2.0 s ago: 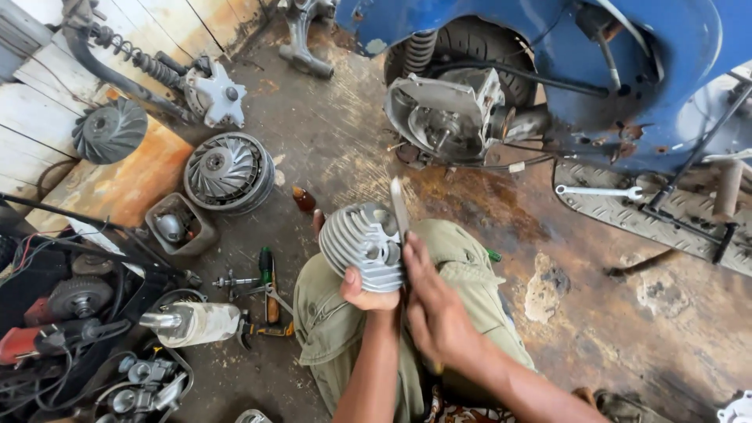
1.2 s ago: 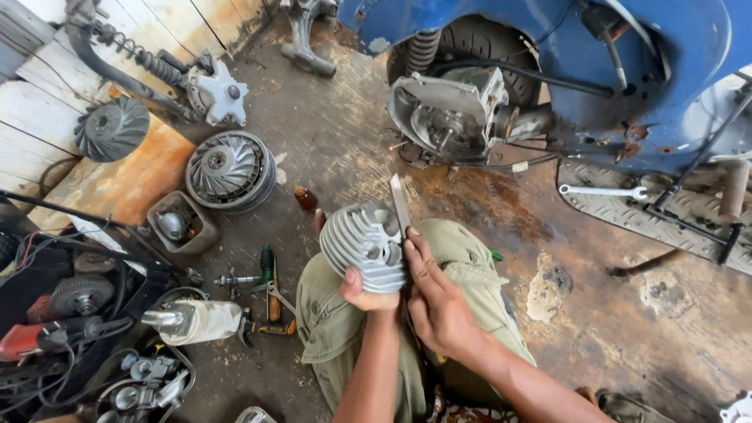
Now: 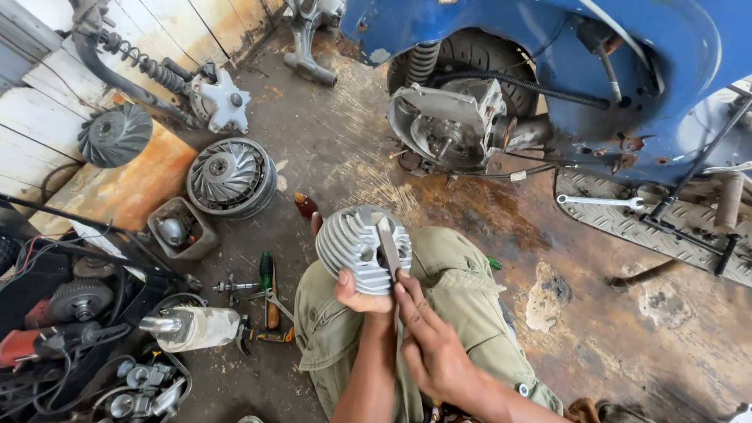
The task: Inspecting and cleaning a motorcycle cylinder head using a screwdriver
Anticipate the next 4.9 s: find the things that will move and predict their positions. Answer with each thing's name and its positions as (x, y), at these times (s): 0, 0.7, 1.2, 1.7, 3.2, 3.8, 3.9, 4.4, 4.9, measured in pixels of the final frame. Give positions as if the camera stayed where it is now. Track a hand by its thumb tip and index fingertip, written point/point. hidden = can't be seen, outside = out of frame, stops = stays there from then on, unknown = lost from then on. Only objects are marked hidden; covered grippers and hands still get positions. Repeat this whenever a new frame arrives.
finned aluminum cylinder head: (362, 249) (361, 254) (363, 243) (378, 257) (378, 254) (383, 252) (380, 252) (379, 253) (384, 257)
flat metal file with yellow-black handle: (394, 264) (404, 238) (396, 255) (466, 231) (456, 231) (385, 279) (383, 280) (376, 272) (380, 280)
left hand: (356, 274)/(320, 223) (352, 280)/(316, 225) (354, 269)/(343, 227) (349, 281)/(343, 236) (336, 252)/(352, 212) (341, 242)/(362, 209) (330, 239)/(360, 214) (330, 241)/(362, 219) (337, 242)/(371, 221)
right hand: (412, 331)/(400, 279) (418, 310)/(407, 259) (413, 328)/(400, 279) (471, 258)/(474, 211) (446, 271)/(456, 226) (424, 332)/(395, 294) (422, 334)/(396, 296) (412, 328)/(386, 286) (417, 336)/(391, 299)

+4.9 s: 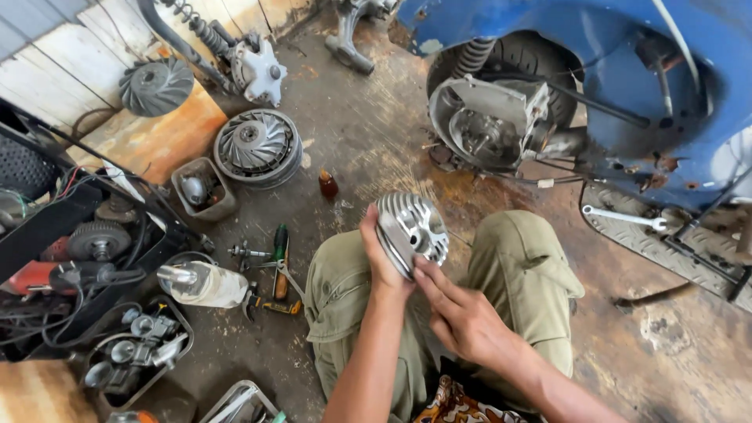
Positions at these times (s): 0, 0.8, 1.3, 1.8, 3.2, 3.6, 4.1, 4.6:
flat metal file with yellow-black handle: (408, 254) (411, 262) (408, 263) (402, 245) (404, 241) (404, 262) (411, 228) (410, 240)
left hand: (368, 213)/(403, 198) (362, 217)/(386, 188) (356, 224)/(381, 193) (361, 228)/(380, 189) (360, 228)/(375, 184) (354, 224)/(375, 185) (363, 234)/(373, 187) (365, 232)/(372, 186)
right hand: (436, 314)/(418, 273) (437, 324)/(423, 282) (434, 324)/(419, 279) (423, 306)/(409, 259) (421, 303)/(413, 257) (421, 323)/(411, 280) (424, 292)/(417, 247) (425, 304)/(417, 257)

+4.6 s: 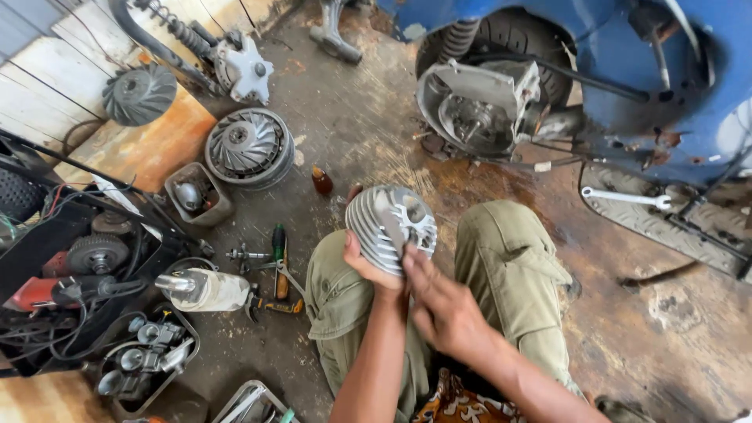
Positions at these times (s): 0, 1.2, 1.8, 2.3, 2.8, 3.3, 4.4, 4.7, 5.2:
flat metal file with yellow-black handle: (399, 240) (405, 229) (406, 237) (405, 254) (415, 222) (409, 228) (410, 235) (412, 228) (419, 225)
left hand: (354, 235)/(359, 187) (351, 234)/(354, 187) (351, 235)/(354, 185) (352, 233)/(351, 184) (357, 234)/(361, 186) (359, 230)/(366, 181) (359, 222)/(376, 174) (361, 221)/(379, 175) (363, 218)/(386, 174)
right hand: (420, 303)/(407, 257) (421, 294)/(411, 247) (424, 298)/(414, 252) (419, 317)/(409, 273) (429, 290)/(419, 242) (425, 293)/(418, 246) (426, 308)/(416, 256) (428, 298)/(418, 251) (433, 289)/(425, 242)

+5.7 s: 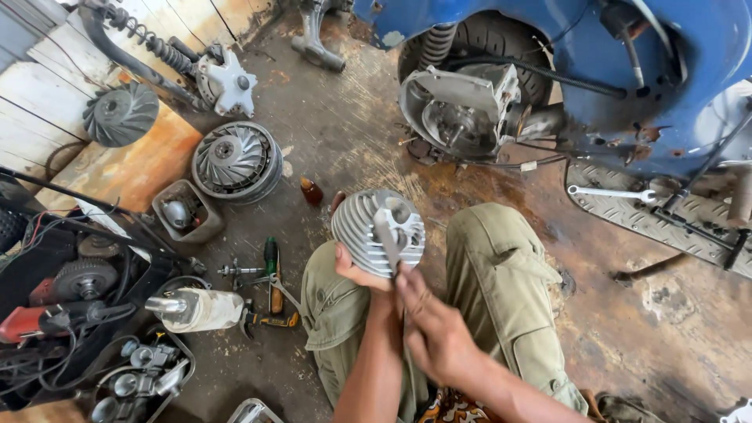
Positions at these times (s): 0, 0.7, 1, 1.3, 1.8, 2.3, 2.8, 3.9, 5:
finned aluminum cylinder head: (377, 233) (379, 235) (381, 234) (385, 244) (361, 251) (408, 237) (391, 235) (375, 242) (372, 246)
flat metal file with yellow-black handle: (394, 258) (397, 256) (474, 203) (463, 211) (413, 277) (433, 269) (426, 238) (414, 240) (416, 240)
left hand: (346, 215)/(373, 172) (349, 214)/(380, 174) (342, 216)/(376, 176) (336, 229)/(367, 186) (299, 229)/(323, 193) (415, 260)/(385, 187) (383, 240)/(359, 193) (350, 243)/(342, 213) (357, 249)/(334, 223)
right hand: (415, 328)/(398, 279) (414, 317)/(400, 274) (477, 232)/(475, 185) (461, 217)/(481, 165) (410, 253)/(396, 194) (429, 241)/(430, 208) (411, 248)/(435, 203) (389, 259)/(422, 206) (379, 279)/(428, 209)

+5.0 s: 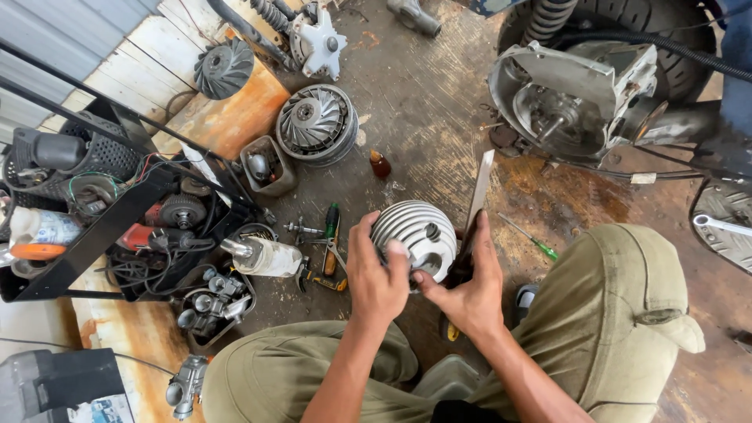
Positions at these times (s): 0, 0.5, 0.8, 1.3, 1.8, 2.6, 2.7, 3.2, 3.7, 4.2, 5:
finned aluminum cylinder head: (414, 243) (410, 243) (416, 244) (410, 240) (339, 229) (354, 241) (354, 234) (374, 222) (374, 227) (381, 239) (381, 210)
flat metal file with yellow-black handle: (466, 243) (464, 244) (466, 238) (450, 237) (446, 226) (459, 238) (461, 240) (487, 265) stops
left hand: (395, 244)/(378, 212) (374, 238)/(378, 209) (390, 256)/(389, 219) (399, 247)/(387, 215) (325, 218)/(323, 211) (348, 214)/(353, 197) (344, 202)/(351, 187) (372, 199)/(371, 186) (360, 197)/(364, 188) (344, 194)/(366, 221) (365, 214)/(360, 185)
right hand: (416, 277)/(485, 213) (430, 264)/(482, 208) (447, 261)/(483, 206) (438, 249)/(458, 204) (434, 207)/(444, 193) (412, 215)/(404, 174) (389, 270)/(383, 221) (384, 252)/(381, 224) (439, 216)/(434, 170) (387, 301)/(403, 191) (394, 269)/(385, 209)

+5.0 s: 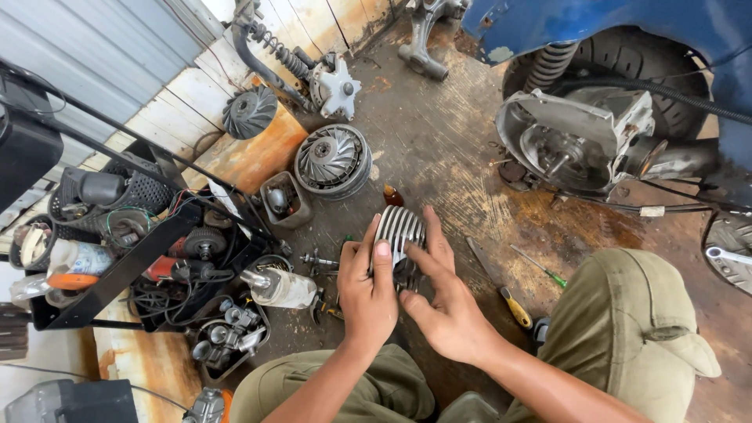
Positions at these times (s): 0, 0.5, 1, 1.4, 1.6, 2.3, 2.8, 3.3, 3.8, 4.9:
finned aluminum cylinder head: (401, 244) (400, 263) (399, 260) (397, 258) (404, 260) (412, 253) (438, 235) (449, 237) (445, 258) (407, 254)
left hand: (386, 248)/(381, 220) (360, 244)/(375, 222) (355, 236)/(373, 224) (361, 230)/(382, 230) (370, 239)/(380, 218) (378, 237)/(382, 215) (436, 278)/(409, 246) (404, 278)/(401, 263) (426, 290)/(398, 269) (412, 272)/(377, 239)
right hand: (413, 301)/(404, 243) (438, 259)/(457, 262) (433, 282)/(422, 219) (427, 273)/(423, 227) (424, 277)/(421, 231) (436, 264)/(431, 234) (448, 260)/(460, 229) (464, 262)/(474, 227) (445, 274)/(477, 219) (431, 264)/(433, 268)

